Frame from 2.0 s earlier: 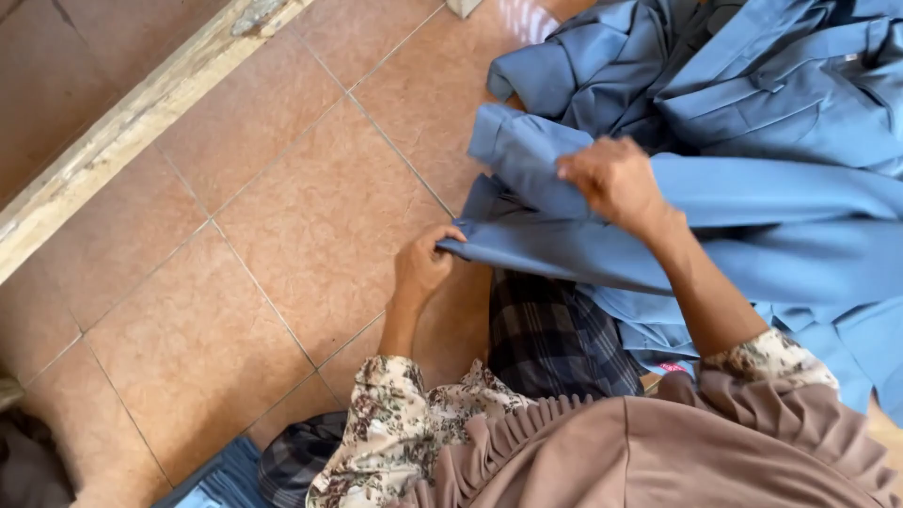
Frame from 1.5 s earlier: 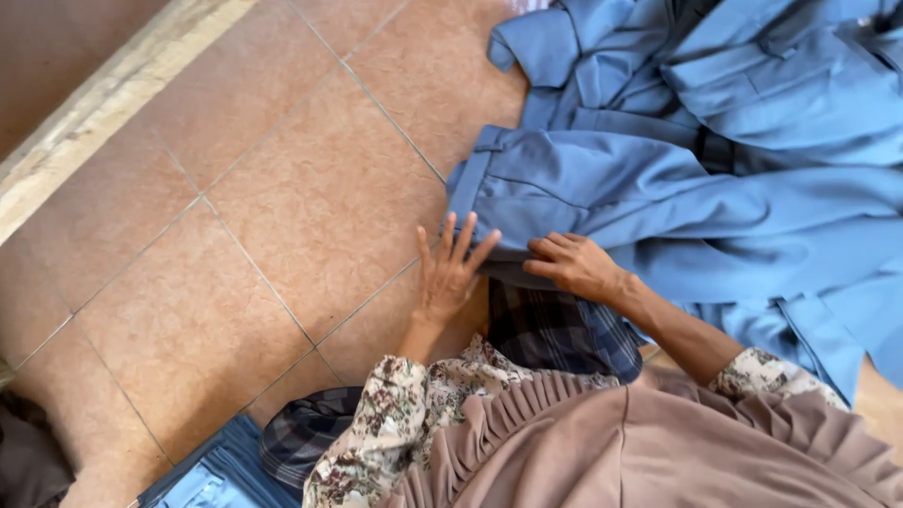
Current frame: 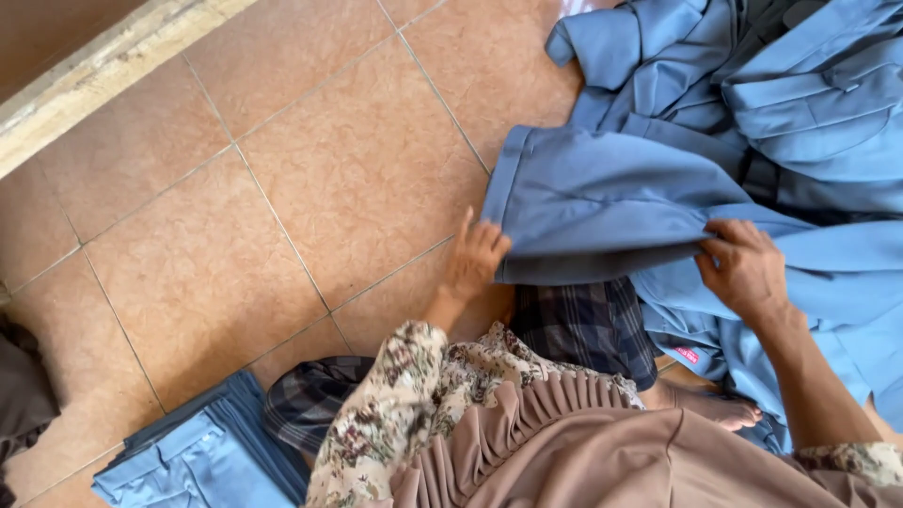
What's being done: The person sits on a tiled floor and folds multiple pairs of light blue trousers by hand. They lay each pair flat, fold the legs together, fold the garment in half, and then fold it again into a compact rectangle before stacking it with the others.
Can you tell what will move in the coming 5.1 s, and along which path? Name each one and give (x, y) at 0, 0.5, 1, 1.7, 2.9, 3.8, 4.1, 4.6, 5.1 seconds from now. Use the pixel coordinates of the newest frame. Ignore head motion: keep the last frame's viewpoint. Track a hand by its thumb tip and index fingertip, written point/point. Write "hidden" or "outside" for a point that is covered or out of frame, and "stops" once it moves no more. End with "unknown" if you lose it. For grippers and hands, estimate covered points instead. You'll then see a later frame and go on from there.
light blue trousers: (677, 214) (677, 192) (568, 151) (358, 192) (313, 242) (323, 261) stops
left hand: (495, 240)/(502, 242) (490, 212)/(507, 200) (354, 120)/(360, 117) (184, 324)/(187, 315) (136, 296)/(173, 283) (335, 312)/(329, 299) (344, 316)/(335, 308) (346, 327)/(338, 324) (341, 324)/(347, 321)
right hand: (704, 250)/(702, 245) (699, 223)/(701, 219) (625, 132)/(628, 130) (404, 230)/(406, 233) (437, 163)/(420, 161) (459, 214)/(465, 197) (448, 214)/(461, 207) (475, 239)/(483, 237) (460, 236)/(482, 226)

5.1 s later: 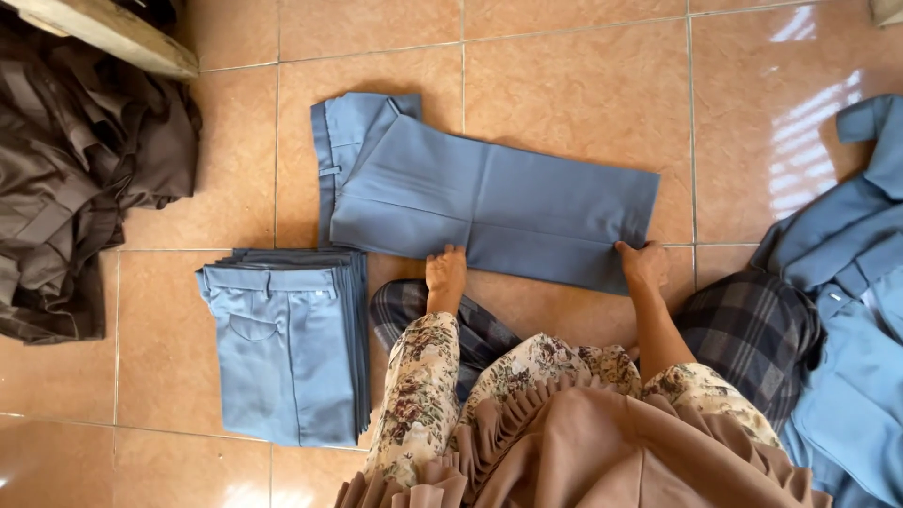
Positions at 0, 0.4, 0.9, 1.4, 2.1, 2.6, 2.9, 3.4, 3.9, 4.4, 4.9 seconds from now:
light blue trousers: (477, 200) (505, 208) (579, 200) (500, 199) (485, 202) (601, 229) (550, 236) (543, 238) (575, 259) (563, 331) (612, 263)
left hand: (455, 258)/(460, 258) (490, 279)/(497, 239) (629, 306)/(656, 272) (485, 220)/(478, 225) (487, 254)/(488, 231) (645, 284)/(651, 271) (494, 220)/(510, 233) (484, 258)/(459, 244) (509, 268)/(484, 271) (522, 245)/(485, 232) (542, 298)/(539, 327)
right hand: (618, 243)/(642, 246) (662, 221)/(669, 208) (764, 219)/(778, 179) (571, 226)/(585, 201) (646, 243)/(656, 233) (697, 231)/(705, 204) (537, 262)/(540, 229) (580, 307)/(592, 269) (586, 320)/(600, 268) (539, 309)/(540, 300) (578, 280)/(576, 287)

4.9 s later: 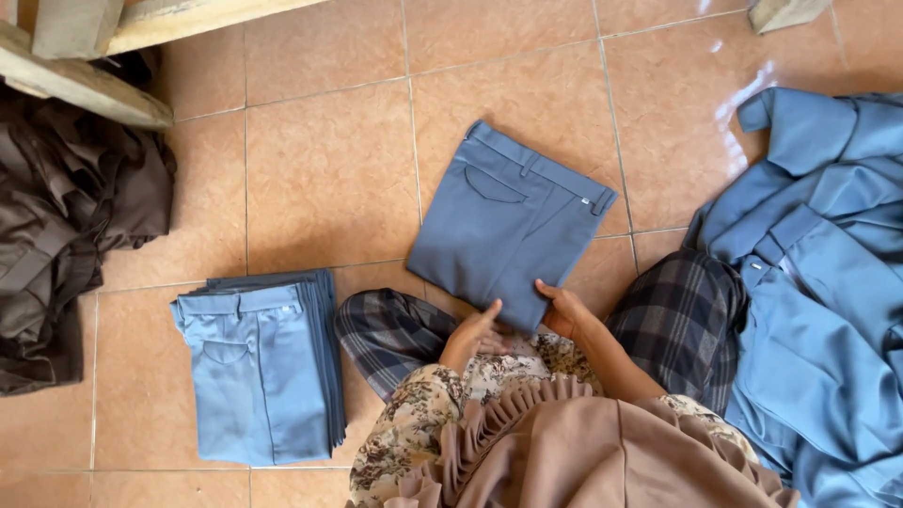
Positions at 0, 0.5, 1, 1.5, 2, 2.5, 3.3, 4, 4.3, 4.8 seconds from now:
light blue trousers: (511, 226) (507, 243) (393, 225) (275, 356) (281, 357) (293, 301) stops
light blue trousers: (825, 308) (825, 308) (825, 308) (825, 308) (825, 308) (825, 308) (825, 308) (825, 308) (825, 308) (835, 374)
left hand: (500, 296)/(503, 327) (484, 287)/(468, 281) (292, 308)/(283, 291) (272, 454)/(260, 470) (283, 459)/(264, 473) (291, 352)/(246, 352) (356, 290)/(320, 277) (533, 239)/(517, 210) (652, 256)/(649, 219) (724, 301)/(724, 271)
right hand: (532, 276)/(535, 286) (578, 238)/(578, 246) (419, 177)/(417, 155) (296, 324)/(307, 288) (300, 331)/(309, 297) (331, 305)/(310, 276) (386, 270)/(374, 238) (551, 237)/(572, 205) (669, 254)/(704, 229) (775, 326)/(782, 309)

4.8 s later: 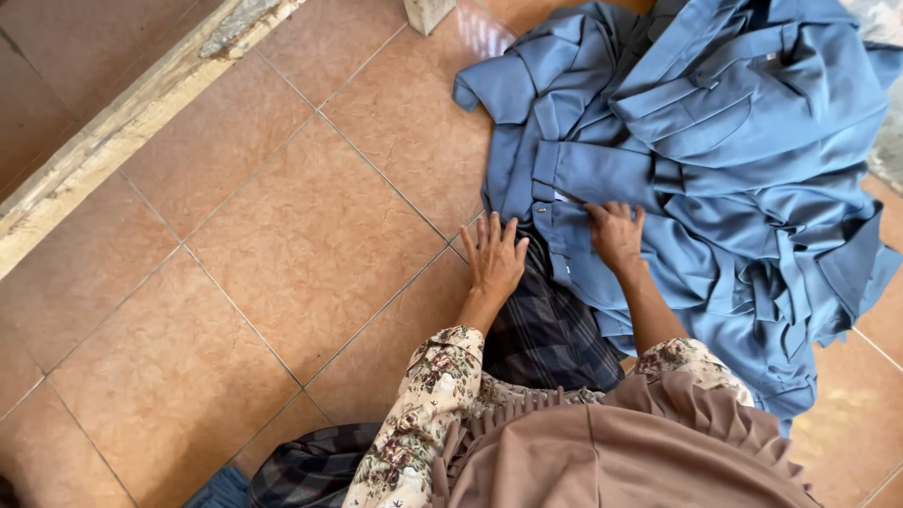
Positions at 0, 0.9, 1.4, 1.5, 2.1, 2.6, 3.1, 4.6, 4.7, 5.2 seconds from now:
light blue trousers: (642, 233) (627, 220) (631, 223) (635, 226) (522, 201) (319, 175) (354, 270) (156, 356) (198, 342) (273, 343)
left hand: (528, 241)/(513, 218) (566, 279)/(557, 232) (549, 217)/(545, 202) (546, 212)/(544, 196) (377, 149)/(371, 133) (132, 210)/(119, 190) (216, 393)/(223, 391) (73, 490)/(49, 457) (113, 496)/(94, 468) (312, 375)/(309, 392)
right hand: (590, 223)/(585, 207) (581, 156)/(579, 138) (573, 176)/(558, 176) (575, 180)/(560, 190) (543, 185)/(558, 176) (452, 110)/(448, 103) (383, 290)/(388, 291) (364, 246)/(354, 251) (382, 286)/(371, 288) (413, 238)/(428, 217)

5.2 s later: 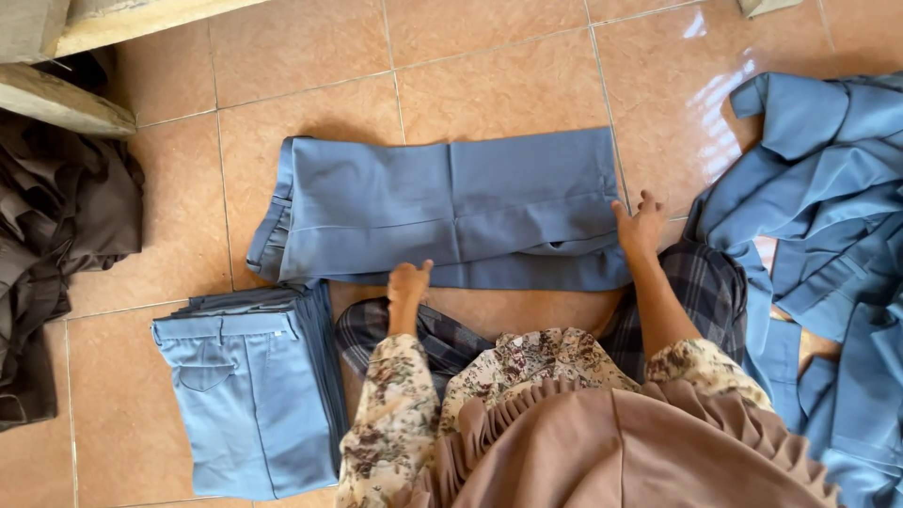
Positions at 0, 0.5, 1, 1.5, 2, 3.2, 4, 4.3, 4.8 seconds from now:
light blue trousers: (449, 214) (450, 219) (447, 228) (442, 230) (465, 213) (519, 203) (453, 214) (451, 211) (536, 213)
left hand: (429, 262)/(414, 274) (423, 257)/(428, 264) (392, 280)/(377, 283) (400, 271)/(399, 274) (476, 280)/(479, 269) (562, 277)/(566, 248) (453, 247)/(441, 230) (459, 263)/(452, 235) (578, 264)/(578, 252)
right hand: (613, 204)/(638, 195) (583, 167)/(593, 158) (619, 247)/(625, 241) (594, 248)/(620, 241) (650, 219)/(664, 191) (747, 171)/(763, 158) (601, 235)/(620, 217) (604, 235)/(616, 228) (598, 182)/(610, 154)

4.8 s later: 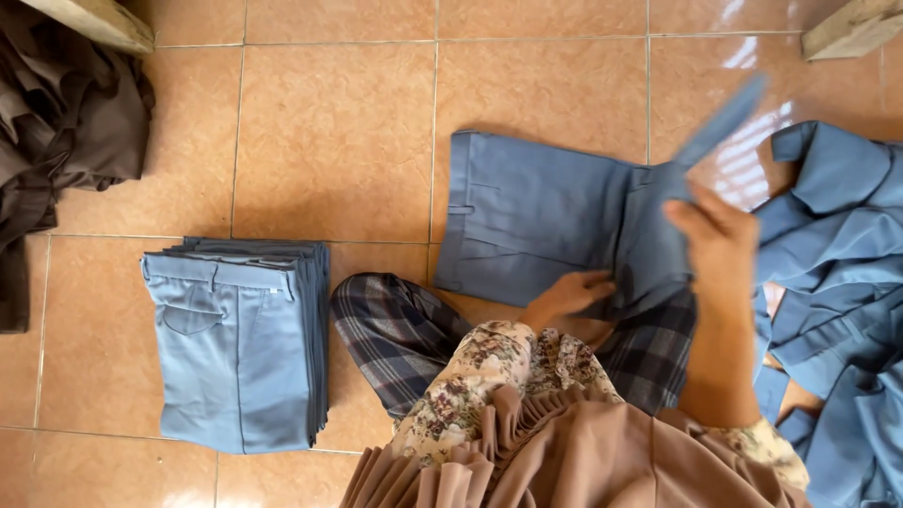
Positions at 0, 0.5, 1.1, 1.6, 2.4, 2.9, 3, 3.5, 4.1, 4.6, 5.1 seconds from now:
light blue trousers: (578, 223) (549, 229) (543, 229) (441, 244) (536, 197) (530, 205) (531, 203) (524, 223) (297, 249) (422, 232) (443, 233)
left hand: (605, 281)/(605, 268) (473, 250)/(462, 250) (496, 276)/(469, 274) (463, 227)/(437, 219) (523, 271)/(505, 277) (504, 278)/(481, 280) (505, 279)/(483, 280) (501, 281)/(483, 267) (249, 340)/(250, 314) (384, 324)/(359, 315) (386, 319)/(357, 305)
right hand: (663, 207)/(680, 181) (564, 285)/(579, 254) (569, 322)/(574, 269) (510, 298)/(516, 309) (547, 296)/(555, 290) (589, 234)/(590, 241) (596, 241)/(597, 248) (602, 240)/(602, 248) (357, 158)/(359, 128) (501, 226)/(533, 207) (527, 247)/(565, 227)

